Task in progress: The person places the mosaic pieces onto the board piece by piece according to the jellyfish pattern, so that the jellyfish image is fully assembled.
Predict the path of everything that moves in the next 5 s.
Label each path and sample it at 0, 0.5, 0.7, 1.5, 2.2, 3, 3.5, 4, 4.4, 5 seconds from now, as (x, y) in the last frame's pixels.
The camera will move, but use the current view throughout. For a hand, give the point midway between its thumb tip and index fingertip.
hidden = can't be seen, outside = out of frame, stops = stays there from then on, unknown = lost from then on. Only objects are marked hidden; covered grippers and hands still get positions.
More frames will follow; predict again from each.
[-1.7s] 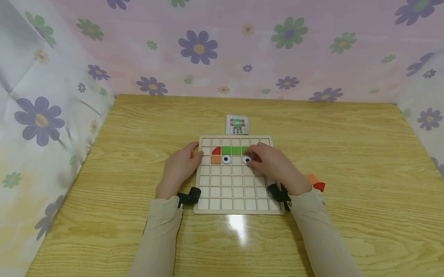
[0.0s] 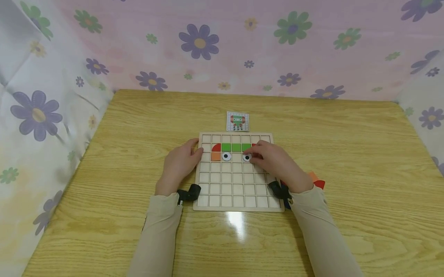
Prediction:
orange square tile: (313, 176) (313, 176) (313, 176) hidden hidden (310, 170) (286, 162) (261, 154) (259, 156) (258, 158)
right hand: (251, 158) (251, 158) (251, 159) (277, 155) (310, 174) (312, 170) (291, 160) (266, 152) stops

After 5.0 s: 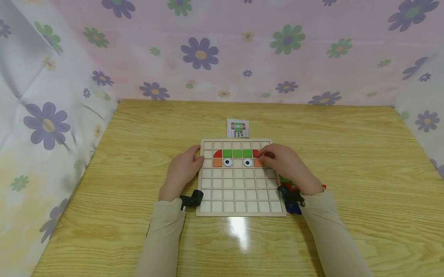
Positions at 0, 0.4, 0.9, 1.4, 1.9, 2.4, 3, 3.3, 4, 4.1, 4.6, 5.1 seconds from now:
green square tile: (284, 179) (284, 179) (284, 179) (284, 179) (282, 176) (281, 166) stops
right hand: (263, 159) (273, 154) (281, 166) (289, 180) (291, 186) (289, 184) stops

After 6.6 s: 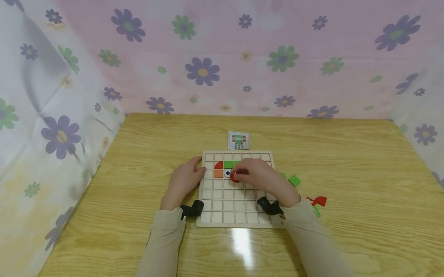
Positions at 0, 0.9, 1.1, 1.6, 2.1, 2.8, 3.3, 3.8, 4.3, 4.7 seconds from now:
red quarter-circle tile: (234, 177) (217, 182) stops
green square tile: (283, 176) (283, 176) (283, 176) (283, 176) (283, 176) (282, 176) (281, 176) (283, 174) (272, 173) (249, 175)
right hand: (236, 178) (221, 181) (222, 182) (221, 179) (236, 177) (277, 172) (284, 178) (284, 176) (275, 172) (252, 173)

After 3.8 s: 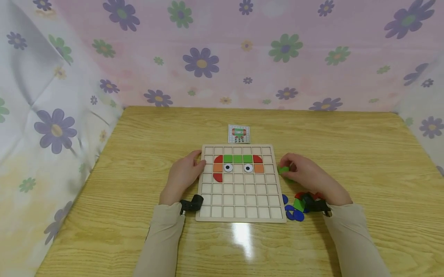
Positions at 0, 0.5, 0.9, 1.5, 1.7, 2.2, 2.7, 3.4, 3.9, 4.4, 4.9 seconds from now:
green square tile: (284, 169) (273, 168) (250, 170) (228, 172) (229, 176) stops
green square tile: (290, 178) (290, 178) (290, 178) (290, 178) (290, 178) (290, 178) (290, 178) (290, 178) (285, 177) (282, 178) (280, 170)
right hand: (285, 171) (276, 167) (253, 169) (232, 172) (232, 174) (232, 176) (247, 171) (283, 170) (289, 176) (286, 180) (283, 170)

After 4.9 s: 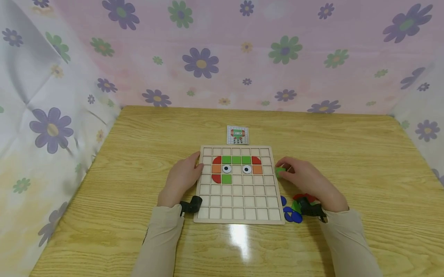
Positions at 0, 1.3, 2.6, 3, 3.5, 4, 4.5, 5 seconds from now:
green square tile: (280, 171) (236, 177) stops
right hand: (281, 171) (241, 176) (244, 176) (253, 178) (281, 177) (308, 186) (320, 207) (316, 210)

